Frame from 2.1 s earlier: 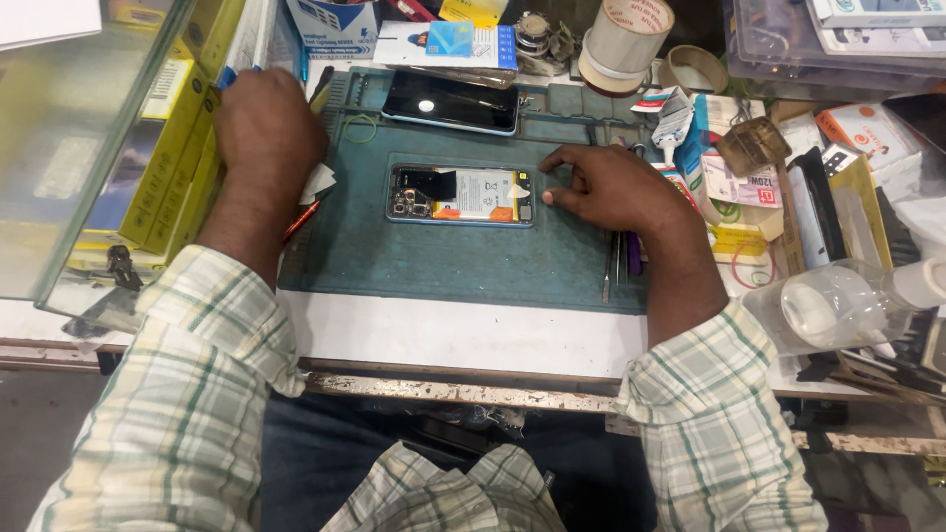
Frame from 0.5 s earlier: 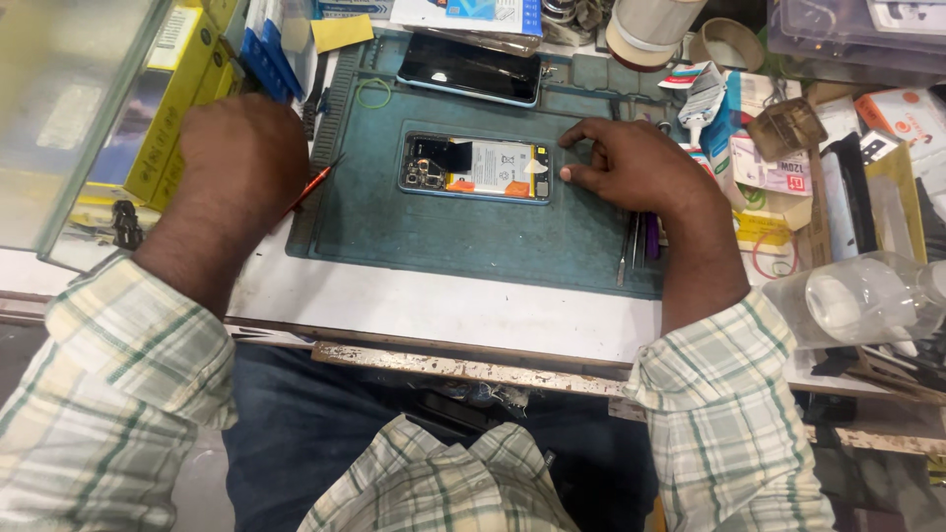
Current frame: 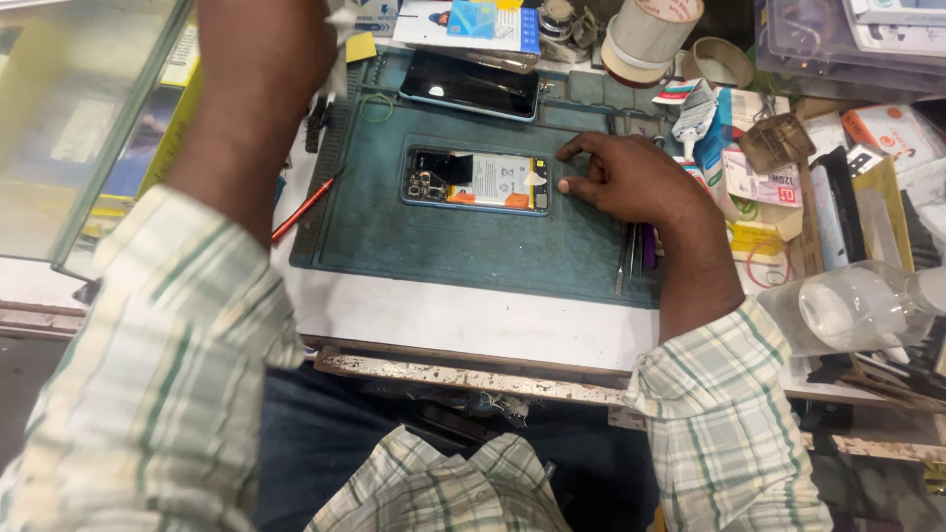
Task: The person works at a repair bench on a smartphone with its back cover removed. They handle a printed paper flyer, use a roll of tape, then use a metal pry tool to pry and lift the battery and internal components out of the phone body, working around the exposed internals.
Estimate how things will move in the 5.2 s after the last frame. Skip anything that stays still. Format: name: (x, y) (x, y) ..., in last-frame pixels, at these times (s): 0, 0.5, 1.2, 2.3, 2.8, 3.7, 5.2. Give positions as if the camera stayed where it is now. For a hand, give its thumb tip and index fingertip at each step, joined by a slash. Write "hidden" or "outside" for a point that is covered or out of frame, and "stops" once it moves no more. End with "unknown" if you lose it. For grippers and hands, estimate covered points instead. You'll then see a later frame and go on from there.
blue screwdriver: hidden (624, 170) (624, 170) (624, 170) (624, 170) (624, 170) (707, 96)
right hand: (564, 188)/(565, 158) (566, 188)/(567, 159) (567, 187)/(568, 156) outside/(743, 20) (696, 33)/(696, 55) (657, 120)/(660, 112) (699, 96)/(712, 94)

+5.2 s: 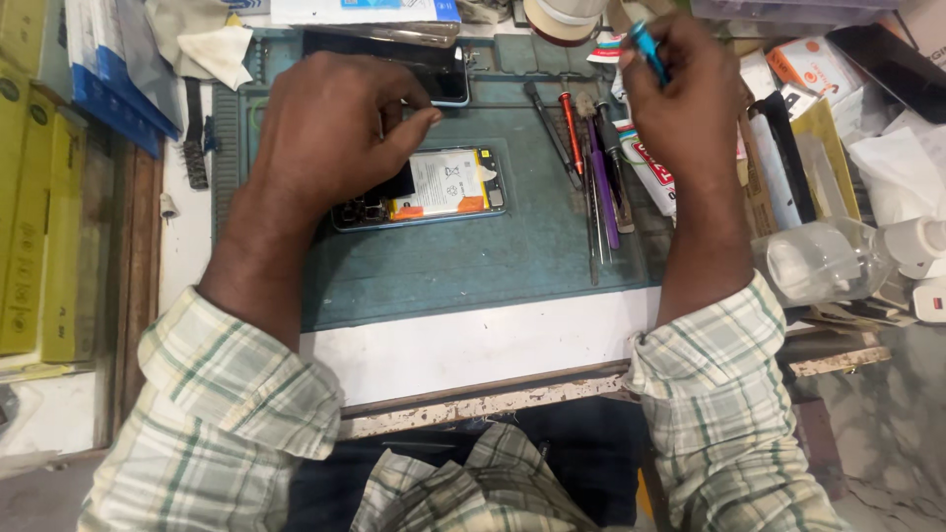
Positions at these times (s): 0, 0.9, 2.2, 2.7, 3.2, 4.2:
red screwdriver: (571, 130) (595, 91) hidden hidden hidden hidden
blue screwdriver: (647, 52) (608, 68) hidden hidden hidden hidden
black tweezers: (550, 130) (550, 130) (550, 130) (550, 130) (550, 130) (513, 110)
left hand: (428, 118)/(417, 106) (473, 158)/(462, 139) unknown
right hand: (631, 46)/(642, 43) (586, 80)/(591, 85) (524, 80)/(527, 81) (548, 57)/(556, 66) (626, 29)/(639, 53) (523, 142)/(519, 116)

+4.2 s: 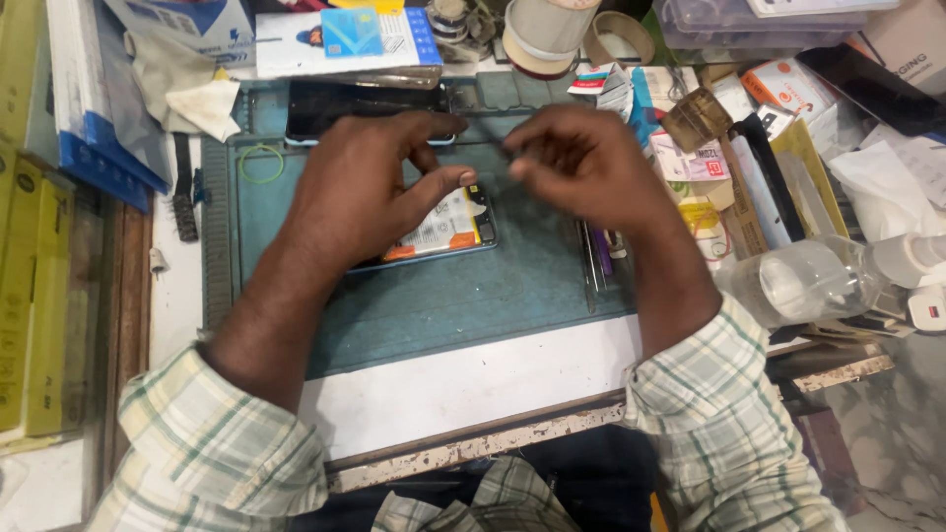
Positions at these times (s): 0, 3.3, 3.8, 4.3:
right hand: (511, 173)/(505, 149) (492, 165)/(494, 158) (493, 163)/(498, 156) (541, 116)/(549, 118)

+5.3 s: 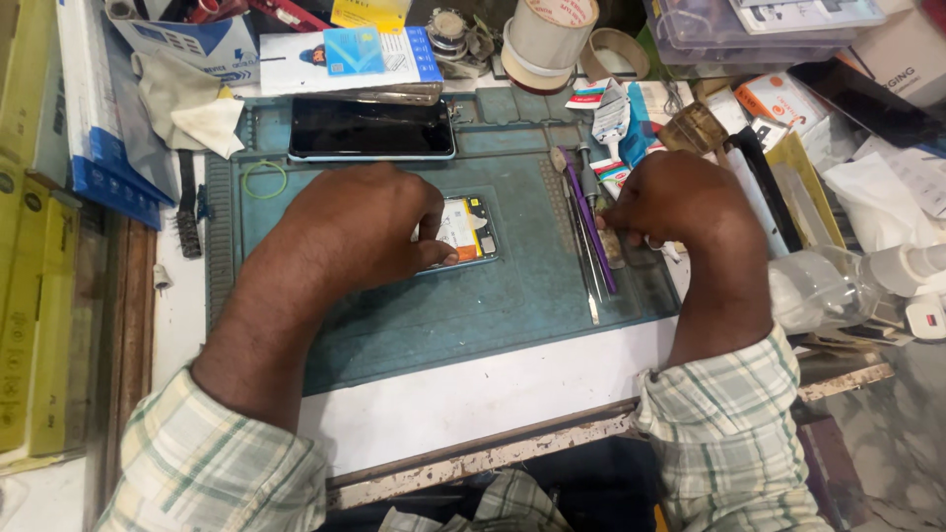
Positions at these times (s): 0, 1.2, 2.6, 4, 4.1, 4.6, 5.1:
left hand: (439, 263)/(418, 236) (438, 260)/(421, 237) (443, 262)/(416, 245) (396, 219)/(381, 202) (395, 224)/(382, 210) (418, 231)/(409, 215) (365, 221)/(343, 177)
right hand: (608, 215)/(634, 233) (751, 152)/(758, 140) (478, 212)/(492, 205) (503, 189)/(515, 181) (502, 190)/(513, 184) (490, 204)/(501, 193) (513, 188)/(517, 173)

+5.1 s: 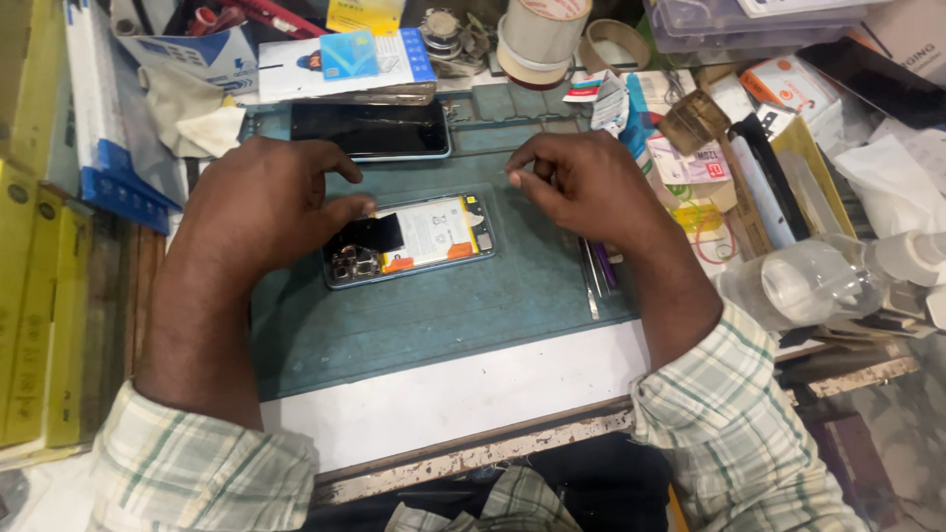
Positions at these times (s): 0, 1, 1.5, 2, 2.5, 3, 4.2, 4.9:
opened smartphone with exposed battery: (409, 239) (434, 236) (430, 235) (433, 241) (432, 234) (436, 238) (438, 226) (438, 216)
left hand: (367, 221)/(345, 178) (386, 291)/(379, 216) (380, 301)/(372, 215) (385, 300)/(373, 213) (379, 289)/(369, 212) (384, 294)/(377, 202) (384, 273)/(384, 205) (388, 264)/(372, 195)
right hand: (514, 185)/(517, 169) (503, 270)/(471, 189) (498, 272)/(469, 187) (500, 277)/(464, 183) (499, 276)/(464, 181) (499, 277)/(459, 185) (523, 246)/(503, 174) (585, 199)/(608, 195)

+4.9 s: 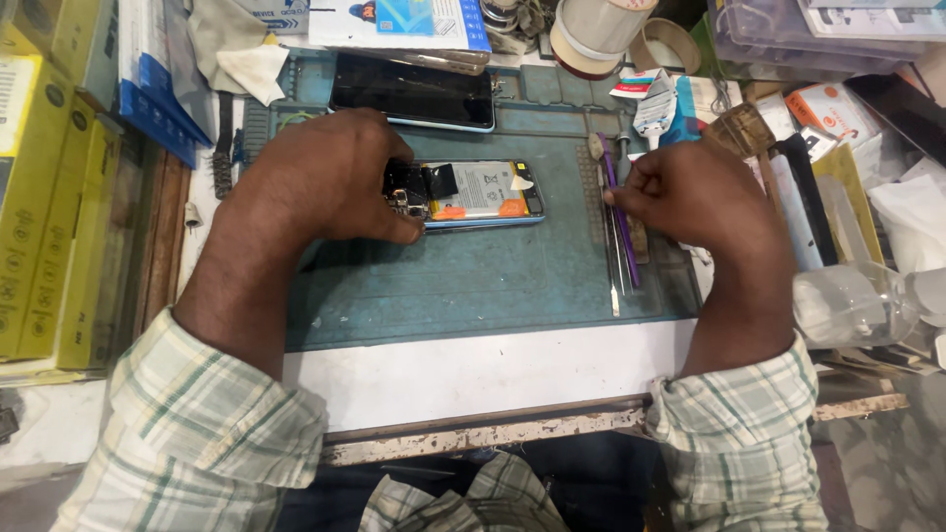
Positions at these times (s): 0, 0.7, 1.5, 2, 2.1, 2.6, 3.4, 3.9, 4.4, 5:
thin metal pry tool: (609, 259) (606, 247) (555, 221) (542, 236) (533, 238) (515, 246) (493, 257) (480, 267) (452, 278) (455, 274)
left hand: (406, 236)/(399, 163) (402, 240)/(392, 170) (406, 245)/(396, 166) (407, 247)/(396, 173) (408, 247)/(398, 171) (410, 250)/(398, 172) (414, 252)/(399, 169) (392, 253)/(406, 180) stops
right hand: (610, 199)/(633, 199) (601, 234)/(618, 235) (570, 215)/(575, 202) (557, 235)/(545, 230) (556, 235)/(545, 229) (535, 239)/(532, 230) (524, 251)/(517, 238) (516, 254)/(503, 240) (517, 257)/(509, 242) (510, 261)/(497, 244)

